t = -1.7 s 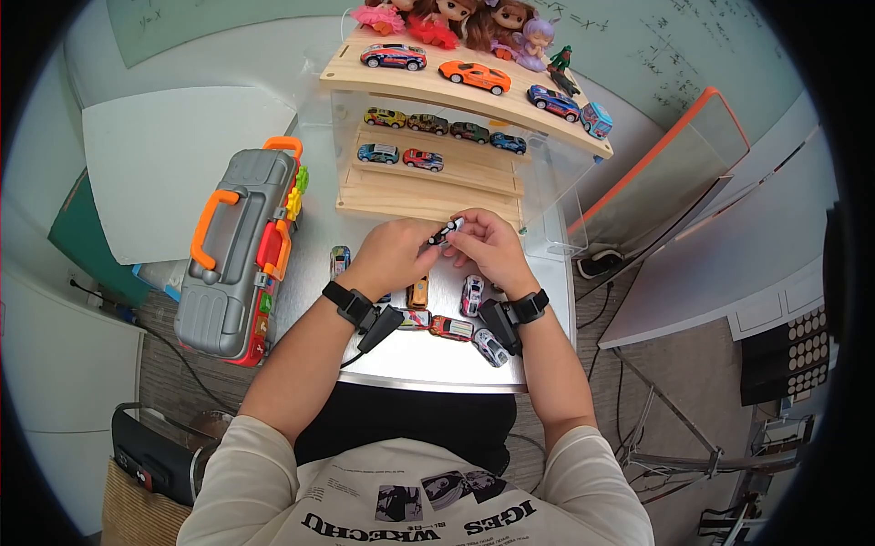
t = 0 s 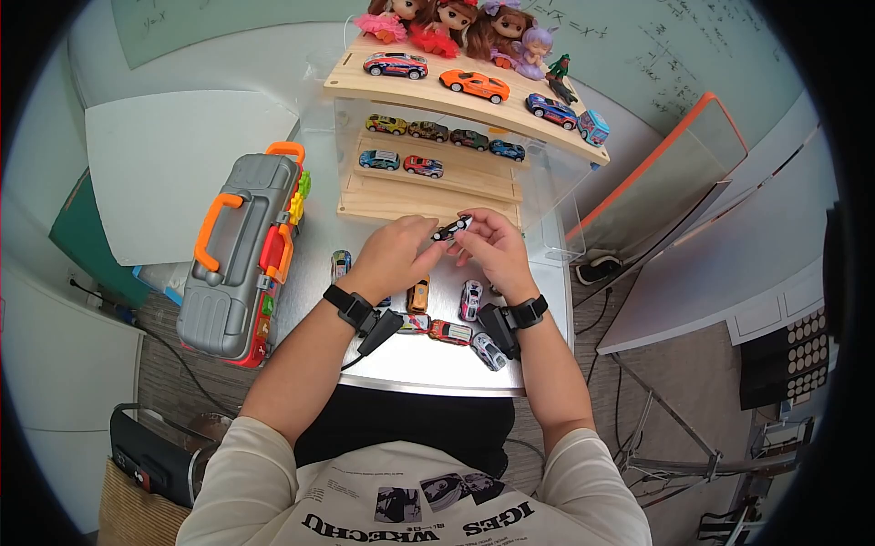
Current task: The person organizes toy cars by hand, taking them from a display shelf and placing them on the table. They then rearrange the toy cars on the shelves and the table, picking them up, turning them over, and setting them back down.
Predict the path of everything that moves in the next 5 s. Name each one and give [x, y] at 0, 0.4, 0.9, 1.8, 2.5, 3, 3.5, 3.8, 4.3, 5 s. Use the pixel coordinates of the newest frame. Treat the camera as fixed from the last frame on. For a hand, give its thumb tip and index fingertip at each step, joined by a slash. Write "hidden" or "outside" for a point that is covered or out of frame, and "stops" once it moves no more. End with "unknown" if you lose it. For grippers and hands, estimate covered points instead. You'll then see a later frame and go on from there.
left hand: [440, 246]/[441, 222] [440, 249]/[441, 225] [442, 250]/[441, 227] [436, 253]/[435, 233] [437, 252]/[430, 239] [435, 253]/[427, 243] [436, 253]/[426, 245] [437, 252]/[432, 240] stops

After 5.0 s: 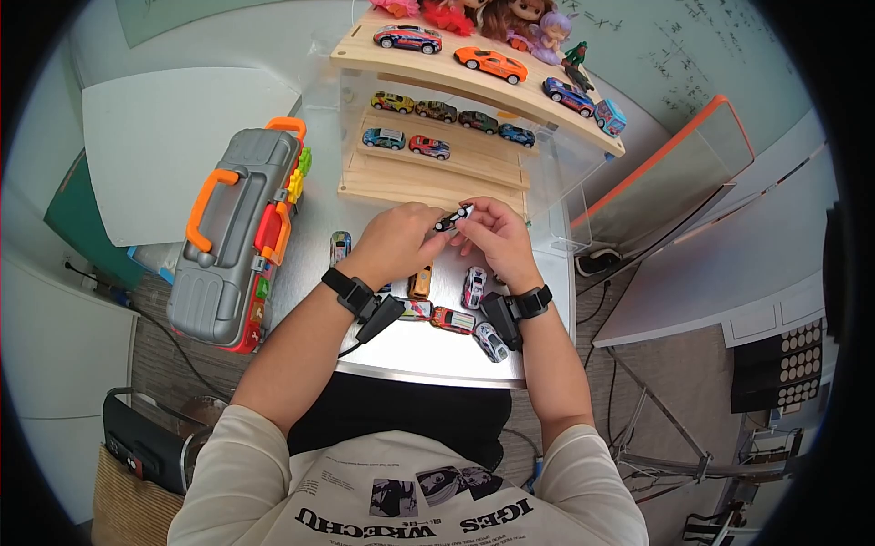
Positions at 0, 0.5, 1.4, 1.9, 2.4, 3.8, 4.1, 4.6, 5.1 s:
left hand: [442, 237]/[440, 221] [443, 237]/[435, 226] [439, 240]/[438, 220] [440, 239]/[442, 218] [441, 242]/[435, 228] [443, 240]/[436, 223] [444, 239]/[440, 216] [443, 237]/[435, 225] [439, 240]/[427, 241]

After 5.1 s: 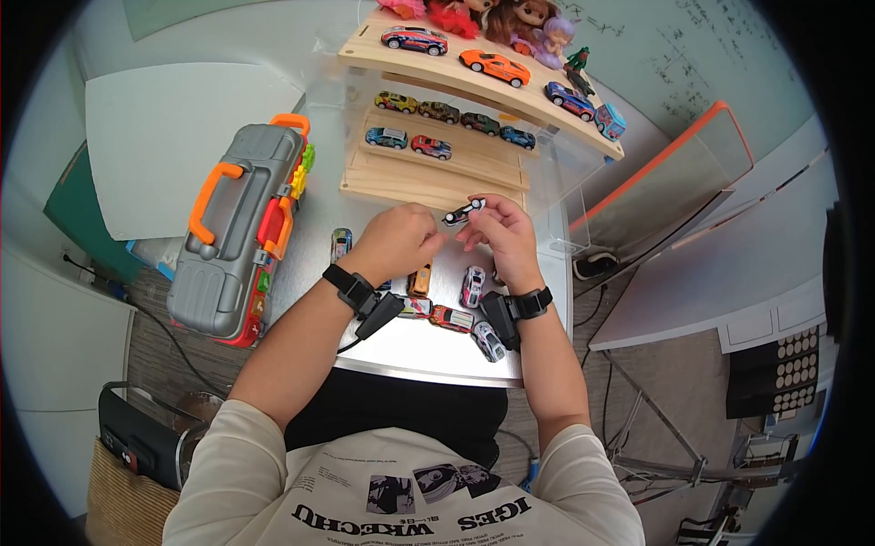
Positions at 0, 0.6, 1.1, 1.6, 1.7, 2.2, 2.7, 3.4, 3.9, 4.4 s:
black and white toy car: [465, 212] [479, 196] [497, 183] [491, 157] [488, 158] [474, 157] stops
yellow and silver toy car: hidden [499, 266] [499, 266] [499, 266] [499, 266] [499, 266] [499, 266] [461, 232] [459, 245] [458, 224]
left hand: [439, 239]/[427, 240] [436, 236]/[425, 238] [437, 235]/[424, 238] [438, 235]/[423, 238] [438, 235]/[423, 238] [437, 234]/[421, 238] [439, 236]/[423, 239] [440, 238]/[438, 210] [450, 247]/[455, 224] [449, 235]/[453, 210]
right hand: [472, 215]/[468, 199] [483, 199]/[483, 185] [499, 176]/[496, 160] [488, 163]/[490, 144] [484, 164]/[485, 144] [474, 163]/[474, 149] [486, 239]/[509, 238] [463, 215]/[467, 207] [457, 232]/[456, 223] [462, 227]/[458, 209]

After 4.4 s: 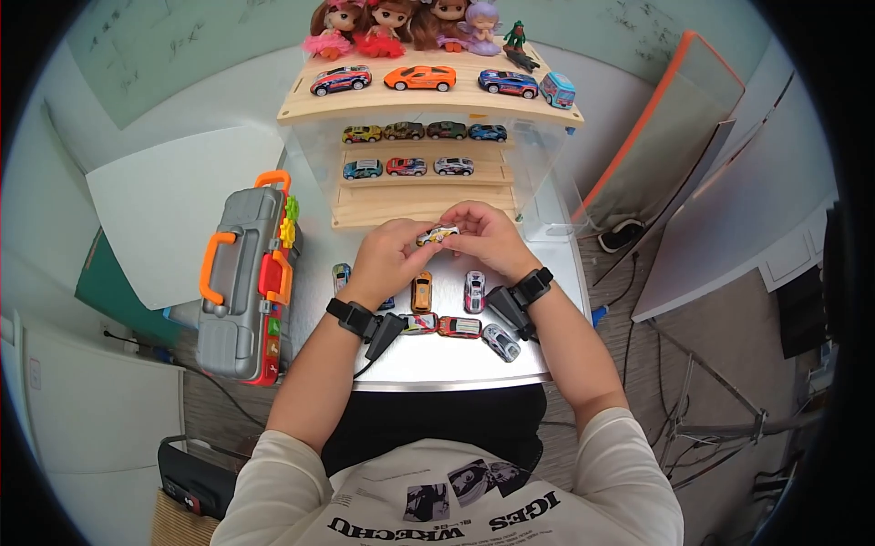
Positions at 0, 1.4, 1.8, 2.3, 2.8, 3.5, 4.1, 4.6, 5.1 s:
yellow and silver toy car: [437, 236] [371, 206] [361, 206] [357, 205] [355, 208] stops
pink and white toy car: [474, 292] [474, 292] [474, 292] [474, 292] [474, 292] [461, 288] [451, 279] [448, 232] [428, 222]
left hand: [435, 248]/[433, 224] [386, 226]/[387, 201] [383, 227]/[376, 201] [378, 223]/[371, 201] [377, 218]/[374, 203] [382, 216]/[382, 216] [399, 224]/[399, 221] [430, 248]/[429, 228] [423, 238]/[424, 203]
right hand: [447, 236]/[441, 220] [451, 231]/[446, 225] [449, 231]/[445, 226] [452, 236]/[448, 229] [479, 283]/[450, 269] [474, 280]/[449, 271] [449, 289]/[445, 262] [457, 224]/[450, 217] [453, 223]/[443, 209]

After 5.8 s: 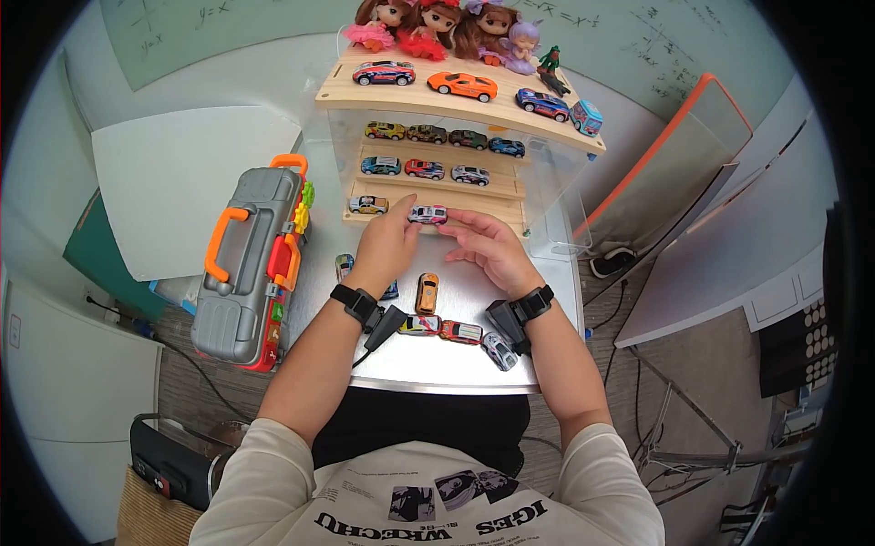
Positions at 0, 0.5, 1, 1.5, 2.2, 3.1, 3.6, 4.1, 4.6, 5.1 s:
left hand: [419, 227]/[413, 200] [423, 231]/[424, 213] [423, 231]/[423, 217] [422, 230]/[422, 217] [420, 230]/[419, 220] [421, 230]/[420, 224] stops
right hand: [460, 236]/[447, 212] [467, 230]/[453, 212] [463, 241]/[445, 220] [455, 247]/[438, 227] [449, 254]/[434, 234] [450, 253]/[434, 242] stops

